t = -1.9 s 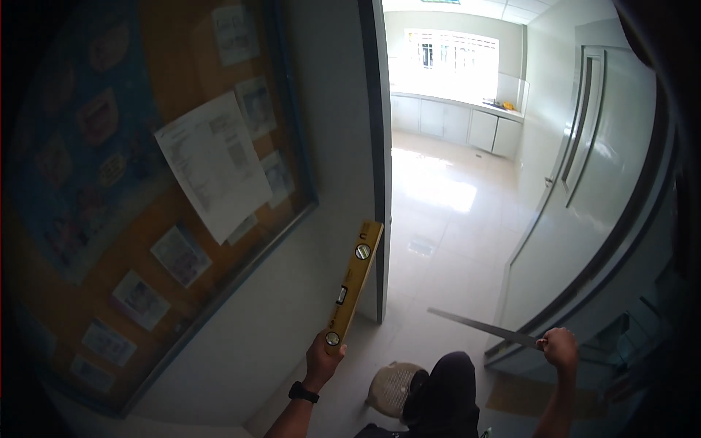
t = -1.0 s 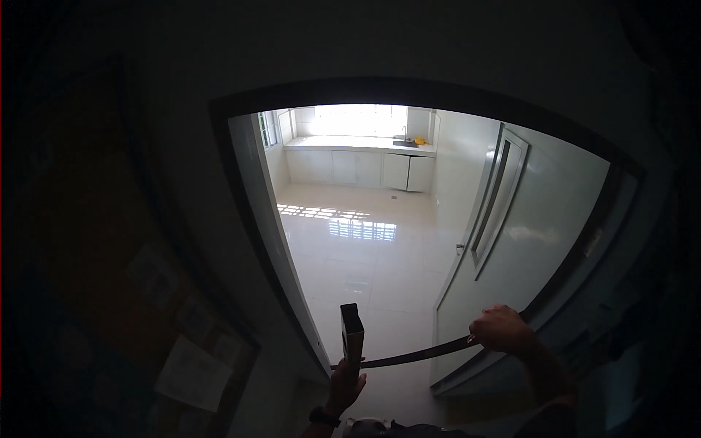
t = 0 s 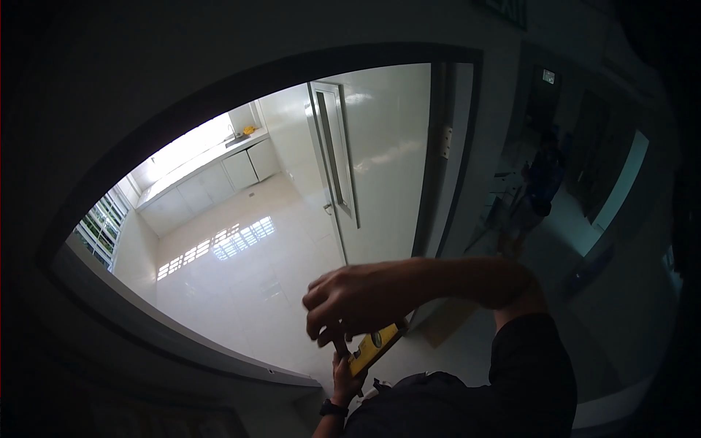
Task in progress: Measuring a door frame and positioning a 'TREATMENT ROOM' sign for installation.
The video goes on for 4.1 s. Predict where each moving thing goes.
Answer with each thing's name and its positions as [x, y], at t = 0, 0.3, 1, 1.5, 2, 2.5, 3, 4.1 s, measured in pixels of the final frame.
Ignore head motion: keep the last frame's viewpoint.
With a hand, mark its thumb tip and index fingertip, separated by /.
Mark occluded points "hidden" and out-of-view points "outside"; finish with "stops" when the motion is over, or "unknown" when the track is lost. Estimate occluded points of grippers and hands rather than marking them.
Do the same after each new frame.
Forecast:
long steel ruler: [338, 342] [335, 356] [296, 387] [299, 388] [264, 321] [262, 291] [291, 200] [214, 131]
dark pen: hidden hidden hidden hidden hidden hidden [378, 215] [284, 130]
left hand: [367, 366]/[356, 355] [363, 371]/[352, 364] [320, 389]/[309, 384] [319, 390]/[314, 384] [287, 333]/[289, 324] [187, 297]/[172, 279] [116, 277]/[100, 256] [88, 231]/[85, 224]
right hand: [337, 340]/[323, 328] [375, 343]/[359, 326] [388, 394]/[386, 389] [382, 408]/[382, 404] [343, 342]/[333, 322] [365, 284]/[362, 259] [357, 196]/[355, 169] [279, 111]/[267, 94]

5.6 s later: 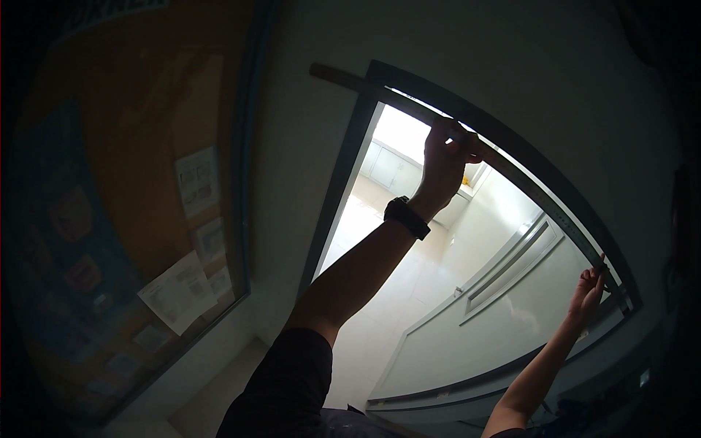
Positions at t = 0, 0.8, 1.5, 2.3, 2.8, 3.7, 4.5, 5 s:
long steel ruler: [498, 160] [550, 208] [558, 214] [511, 174] [513, 172] [559, 214] [548, 204] [514, 174]
left hand: [478, 139]/[465, 128] [454, 126]/[450, 128] [455, 127]/[451, 129] [477, 139]/[468, 129] [479, 139]/[471, 128] [457, 125]/[454, 124] [466, 135]/[461, 129] [479, 141]/[473, 132]
right hand: [606, 270]/[603, 253] [600, 261]/[597, 260] [605, 263]/[598, 264] [608, 272]/[607, 266] [612, 270]/[609, 266] [606, 265]/[599, 261] [606, 268]/[601, 267] [608, 268]/[605, 261]

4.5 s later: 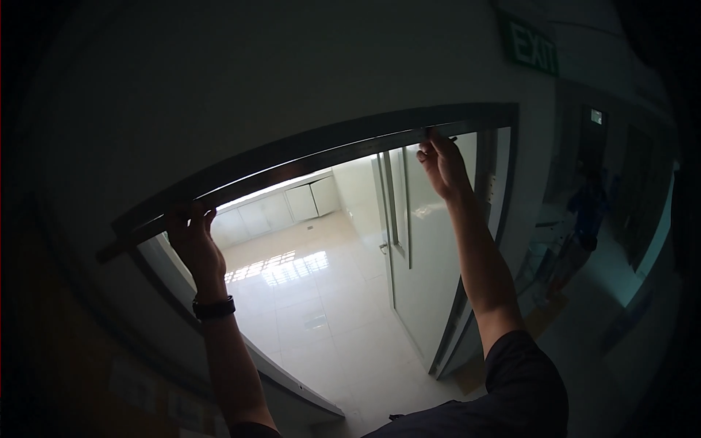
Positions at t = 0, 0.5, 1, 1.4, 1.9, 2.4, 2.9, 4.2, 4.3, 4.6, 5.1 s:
long steel ruler: [307, 166] [260, 179] [294, 156] [333, 139] [345, 133] [345, 131] [345, 131] [280, 148] [280, 148] [274, 144] [265, 147]
left hand: [197, 205]/[191, 205] [203, 201]/[195, 199] [187, 207]/[180, 201] [183, 200]/[175, 190] [179, 200]/[170, 192] [181, 198]/[170, 191] [183, 198]/[173, 192] [223, 187]/[214, 181] [224, 186]/[217, 180] [234, 186]/[223, 172] [223, 189]/[211, 179]
right hand: [436, 129]/[430, 134] [438, 126]/[429, 124] [427, 118]/[415, 138] [428, 117]/[419, 140] [430, 116]/[420, 139] [422, 121]/[421, 133] [419, 123]/[421, 128] [446, 115]/[444, 120] [448, 115]/[446, 120] [450, 113]/[449, 119] [454, 112]/[453, 118]

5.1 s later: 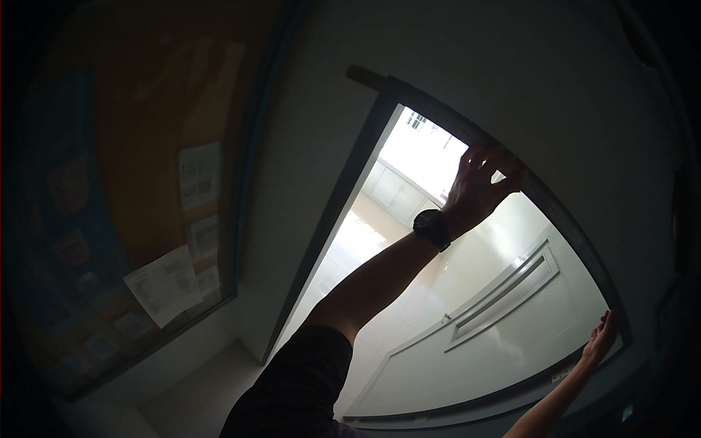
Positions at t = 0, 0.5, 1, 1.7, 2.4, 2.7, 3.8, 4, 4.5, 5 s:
long steel ruler: [537, 192] [567, 242] [569, 221] [572, 215] [567, 237] [544, 211] [525, 178] [528, 180] [520, 175] [539, 205]
left hand: [519, 187]/[527, 174] [466, 160]/[467, 146] [428, 123]/[431, 102] [436, 114]/[435, 93] [484, 191]/[502, 161] [496, 204]/[518, 183] [535, 233]/[566, 219] [535, 238]/[569, 223] [535, 234]/[566, 216] [517, 228]/[558, 217]
right hand: [614, 312]/[608, 314] [601, 294]/[594, 296] [591, 276]/[593, 272] [599, 275]/[593, 278] [603, 306]/[598, 308] [607, 302]/[600, 306] [614, 313]/[609, 314] [614, 315]/[609, 315] [610, 316]/[602, 314] [624, 305]/[598, 286]

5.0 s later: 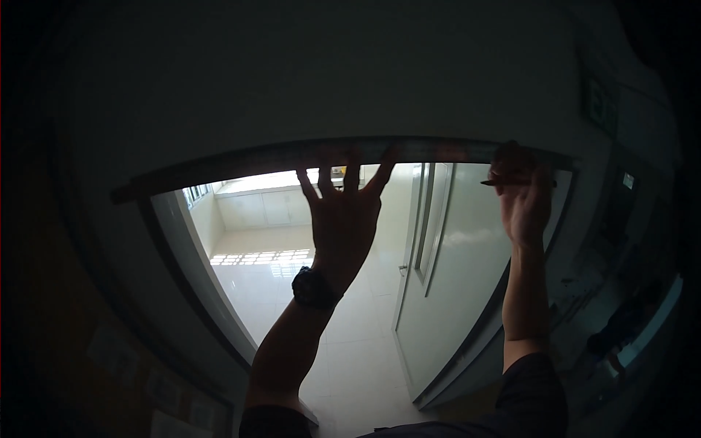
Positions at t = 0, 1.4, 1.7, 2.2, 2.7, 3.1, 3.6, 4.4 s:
long steel ruler: [367, 151] [400, 150] [405, 149] [408, 147] [395, 147] [360, 148] [367, 149] [386, 149]
dark pen: [515, 183] [540, 144] [516, 146] [498, 146] [513, 141] [488, 140] stops
left hand: [365, 189]/[394, 147] [372, 194]/[386, 153] [369, 190]/[381, 146] [367, 189]/[377, 145] [361, 190]/[368, 152] [358, 186]/[391, 143] [365, 187]/[399, 143] [365, 190]/[375, 150]
right hand: [549, 166]/[501, 173] [527, 140]/[523, 132] [506, 150]/[509, 139] [491, 143]/[492, 141] [509, 139]/[509, 136] [510, 139]/[509, 131] [494, 139]/[494, 131] [484, 143]/[488, 139]

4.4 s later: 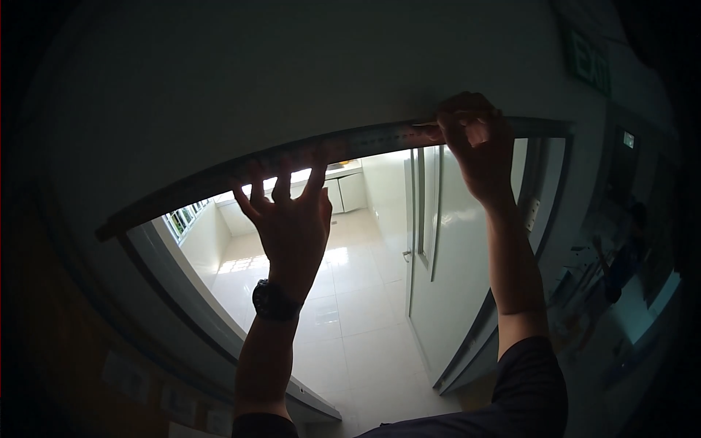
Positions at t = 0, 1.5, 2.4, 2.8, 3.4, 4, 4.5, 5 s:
long steel ruler: [334, 147] [338, 148] [336, 148] [337, 147] [339, 148] [339, 146] [350, 143] [362, 142]
dark pen: [445, 122] [425, 127] [419, 115] [419, 114] [418, 111] [420, 112] [518, 145] [514, 142]
left hand: [322, 193]/[319, 152] [322, 194]/[322, 149] [322, 194]/[318, 151] [318, 195]/[319, 157] [320, 194]/[316, 149] [318, 193]/[315, 150] [294, 187]/[303, 151] [279, 179]/[305, 158]
right hand: [438, 122]/[442, 116] [405, 131]/[411, 122] [402, 119]/[405, 114] [399, 118]/[402, 111] [397, 118]/[401, 110] [400, 116]/[404, 110] [513, 136]/[495, 149] [488, 138]/[497, 140]

